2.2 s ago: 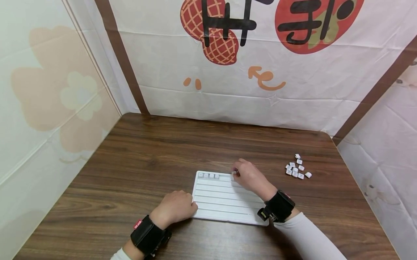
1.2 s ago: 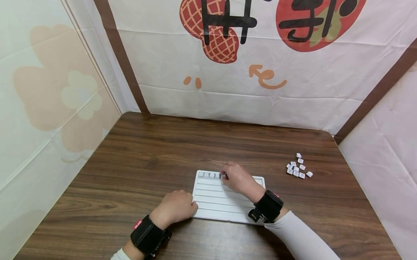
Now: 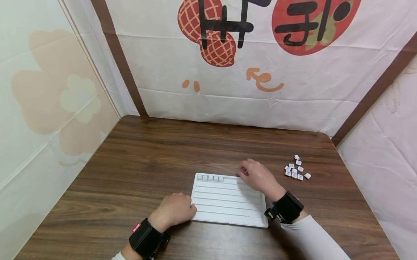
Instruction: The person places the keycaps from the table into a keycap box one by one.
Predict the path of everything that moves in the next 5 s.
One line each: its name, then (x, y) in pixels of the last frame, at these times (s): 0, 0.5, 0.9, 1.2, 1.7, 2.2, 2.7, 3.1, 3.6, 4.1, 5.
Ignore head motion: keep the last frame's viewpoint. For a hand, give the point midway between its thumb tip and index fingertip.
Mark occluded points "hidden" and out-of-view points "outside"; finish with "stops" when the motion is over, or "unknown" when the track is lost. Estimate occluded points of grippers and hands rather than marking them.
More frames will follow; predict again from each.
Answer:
small white keycap: (288, 173) (288, 173) hidden hidden hidden hidden (288, 173) (286, 170) (286, 170) (282, 169) (257, 170)
right hand: (231, 172) (245, 173) (260, 173) (270, 174) (275, 176) (276, 175) (279, 174) (280, 172) (277, 171) (272, 170) (249, 170)

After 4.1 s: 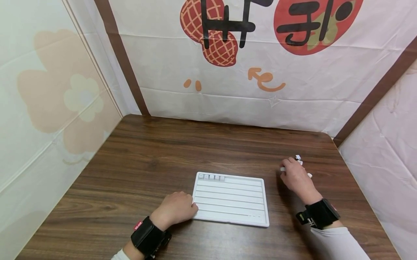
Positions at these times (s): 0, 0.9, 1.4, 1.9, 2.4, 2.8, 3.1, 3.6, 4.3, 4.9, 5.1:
small white keycap: (283, 169) (258, 170) (245, 171) (234, 175) (228, 178) stops
right hand: (273, 170) (250, 170) (236, 172) (225, 176) (220, 179) (218, 179) (218, 178) (223, 175) (235, 171) (257, 169) (266, 168)

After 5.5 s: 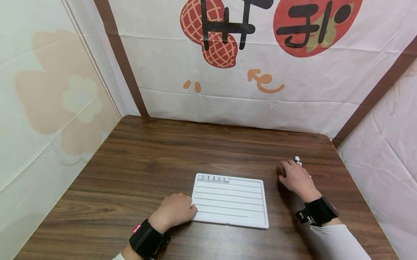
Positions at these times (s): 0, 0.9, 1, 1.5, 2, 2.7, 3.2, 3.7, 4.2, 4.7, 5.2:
small white keycap: hidden (285, 172) (284, 172) (273, 172) (262, 174) (236, 179) (232, 180) stops
right hand: (271, 169) (276, 172) (275, 173) (264, 173) (251, 175) (228, 180) (224, 181) (223, 182) (223, 181) (228, 179) (244, 176)

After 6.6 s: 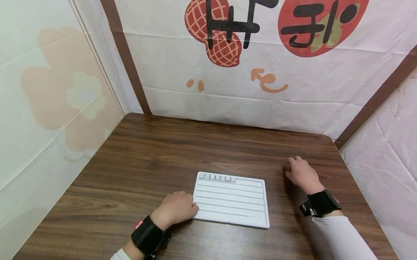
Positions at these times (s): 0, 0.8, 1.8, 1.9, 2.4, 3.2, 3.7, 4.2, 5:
small white keycap: hidden hidden (291, 164) (290, 163) (277, 162) (253, 171) (244, 177) (239, 179) (238, 180)
right hand: (278, 167) (284, 164) (282, 164) (280, 163) (268, 163) (242, 172) (233, 177) (231, 180) (228, 181)

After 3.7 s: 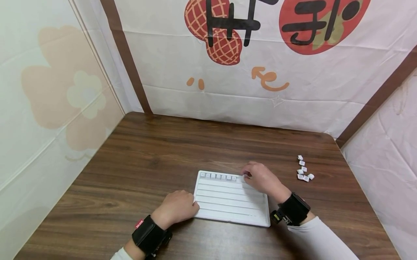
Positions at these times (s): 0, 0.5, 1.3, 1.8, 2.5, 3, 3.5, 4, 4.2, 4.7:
right hand: (234, 176) (231, 179) (229, 180) (232, 177) (249, 170) (260, 170) (274, 174) (284, 178) (288, 180) (290, 178)

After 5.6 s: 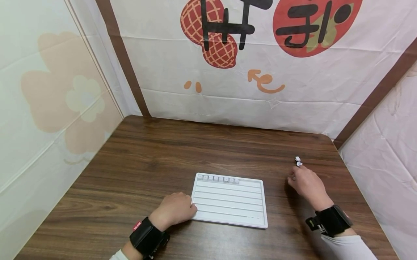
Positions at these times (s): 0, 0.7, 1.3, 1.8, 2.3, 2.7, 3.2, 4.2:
small white keycap: (293, 177) (270, 173) (251, 177) (245, 179) (242, 181) stops
right hand: (281, 178) (257, 175) (240, 179) (237, 180) (234, 182) (233, 182) (233, 182) (269, 179)

